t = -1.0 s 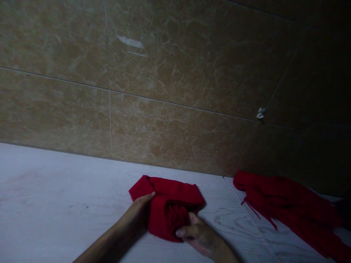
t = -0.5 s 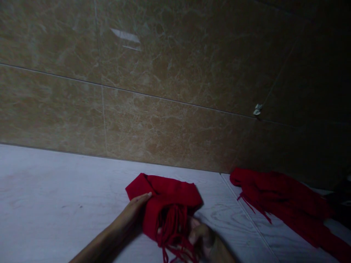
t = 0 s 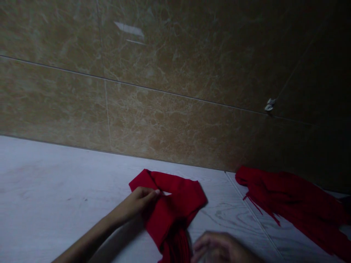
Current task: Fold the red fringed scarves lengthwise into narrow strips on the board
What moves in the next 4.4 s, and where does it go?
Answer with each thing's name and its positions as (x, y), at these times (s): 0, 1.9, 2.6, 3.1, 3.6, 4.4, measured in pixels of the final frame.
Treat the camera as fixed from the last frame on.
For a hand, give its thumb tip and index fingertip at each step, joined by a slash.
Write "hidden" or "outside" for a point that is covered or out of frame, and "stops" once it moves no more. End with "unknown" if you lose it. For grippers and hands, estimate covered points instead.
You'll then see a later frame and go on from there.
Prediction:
red fringed scarf: (169, 210) (178, 198) (176, 201) (175, 195) (180, 194) (173, 194)
left hand: (162, 190)/(159, 202) (166, 189)/(157, 199) (152, 174)/(148, 178) (160, 164)/(154, 169) (165, 174)/(167, 167) (158, 164)/(157, 158)

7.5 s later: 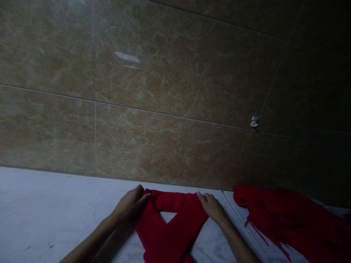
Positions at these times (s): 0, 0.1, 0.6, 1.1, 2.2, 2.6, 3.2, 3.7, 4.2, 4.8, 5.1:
red fringed scarf: (169, 230) (167, 226) (172, 223) (170, 227) (168, 233) (167, 234) (161, 230) (163, 225) (162, 229) stops
left hand: (148, 193)/(143, 198) (149, 189)/(146, 191) (166, 211)/(165, 215) (176, 211)/(171, 213) (176, 217)/(172, 222) (177, 219)/(173, 221) (147, 199)/(150, 192) (138, 185)/(132, 193) (137, 187)/(134, 189) (150, 205)/(153, 192) (154, 205)/(157, 192)
right hand: (196, 191)/(201, 202) (192, 190)/(197, 201) (189, 194)/(185, 196) (181, 192)/(187, 201) (179, 200)/(190, 207) (180, 201)/(184, 205) (181, 203)/(181, 192) (193, 193)/(195, 199) (191, 190)/(192, 194) (178, 205)/(178, 194) (179, 202)/(179, 190)

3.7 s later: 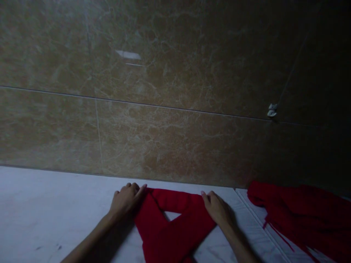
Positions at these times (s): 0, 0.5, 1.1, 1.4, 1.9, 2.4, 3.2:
red fringed scarf: (173, 228) (172, 231) (171, 231) (171, 232) (172, 240) (169, 233) (170, 238)
left hand: (145, 185)/(139, 193) (144, 187)/(141, 188) (158, 206)/(160, 192) (162, 207)/(165, 192) (183, 252)/(189, 224) outside/(196, 236) (153, 202)/(154, 190)
right hand: (204, 193)/(206, 200) (201, 189)/(203, 194) (187, 206)/(187, 194) (188, 202)/(188, 190) (187, 206)/(186, 194) (183, 206)/(182, 193) (185, 204)/(185, 192)

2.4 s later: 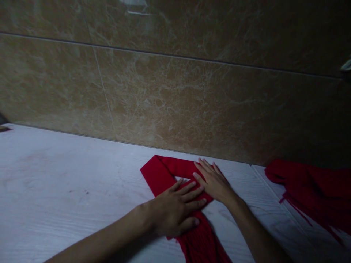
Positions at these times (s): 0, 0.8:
left hand: (200, 223)/(209, 199) (165, 167)/(165, 157)

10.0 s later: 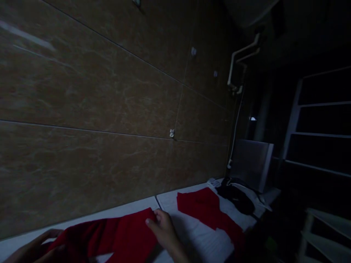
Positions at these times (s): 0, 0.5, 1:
red fringed scarf: (112, 240) (213, 218) (202, 206)
right hand: (142, 219)/(146, 219) (231, 198)/(228, 198) unknown

